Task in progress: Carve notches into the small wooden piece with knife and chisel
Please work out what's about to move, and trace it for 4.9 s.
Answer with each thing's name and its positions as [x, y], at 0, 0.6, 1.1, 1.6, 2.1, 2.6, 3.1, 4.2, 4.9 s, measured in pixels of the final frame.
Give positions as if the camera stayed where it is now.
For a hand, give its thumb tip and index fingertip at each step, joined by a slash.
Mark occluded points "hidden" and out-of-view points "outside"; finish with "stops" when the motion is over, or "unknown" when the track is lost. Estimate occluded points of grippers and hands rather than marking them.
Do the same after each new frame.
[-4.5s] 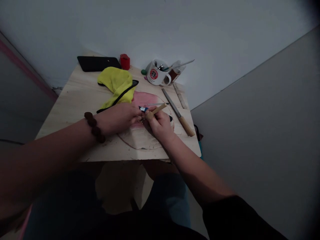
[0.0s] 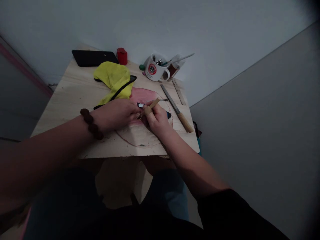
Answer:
right hand: [144, 107]/[143, 108] [144, 106]/[143, 108] [144, 106]/[142, 108] [150, 104]/[147, 107] [141, 112]/[142, 115] [140, 111]/[141, 112] [141, 110]/[141, 111] [138, 111]/[140, 114] [142, 109]/[144, 114]

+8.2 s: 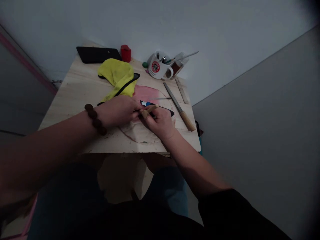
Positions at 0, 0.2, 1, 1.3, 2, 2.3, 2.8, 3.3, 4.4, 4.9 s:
wooden-handled carving chisel: [149, 110] [149, 110] [160, 104] [157, 103] [155, 103] [154, 103] [153, 104] [155, 104] [163, 103] [155, 105]
right hand: [141, 112]/[141, 113] [141, 112]/[141, 114] [153, 104]/[150, 107] [149, 104]/[147, 107] [146, 102]/[145, 106] [145, 102]/[144, 105] [144, 104]/[144, 108] [148, 103]/[147, 107] [156, 99]/[153, 108] [147, 105]/[147, 107]

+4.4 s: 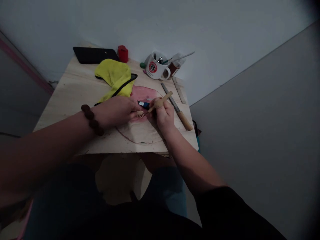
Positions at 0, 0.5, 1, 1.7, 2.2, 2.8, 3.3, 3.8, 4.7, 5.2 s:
wooden-handled carving chisel: [159, 103] [152, 105] [154, 106] [148, 108] [150, 108] [150, 107] [148, 107] [157, 103] [153, 108] [154, 108]
right hand: [153, 99]/[150, 107] [144, 105]/[145, 107] [146, 106]/[145, 107] [140, 110]/[141, 108] [142, 108]/[142, 108] [141, 106]/[142, 109] [138, 107]/[142, 112] [151, 99]/[149, 106] [143, 111]/[144, 111] [145, 112]/[146, 109]

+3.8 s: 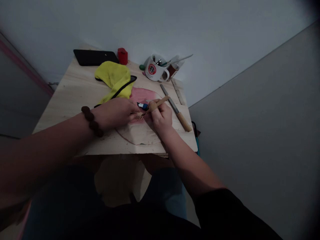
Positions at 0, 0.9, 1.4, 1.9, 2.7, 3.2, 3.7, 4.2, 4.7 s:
wooden-handled carving chisel: [157, 105] [152, 109] [154, 110] [151, 113] [147, 113] stops
right hand: [150, 101]/[149, 108] [143, 113]/[143, 113] [145, 113]/[146, 111] [142, 116]/[144, 113] [139, 116]/[142, 116] [140, 114]/[141, 114] [138, 113]/[141, 115] [140, 114]/[142, 115] [141, 115]/[141, 116]

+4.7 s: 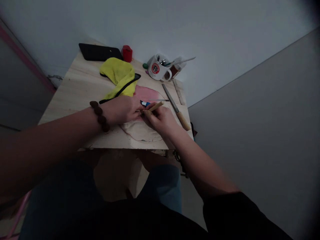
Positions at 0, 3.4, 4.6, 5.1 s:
wooden-handled carving chisel: [151, 109] [159, 110] [157, 107] [154, 106]
right hand: [145, 112]/[145, 113] [151, 114]/[151, 112] [148, 107]/[149, 114] [146, 108]/[148, 113]

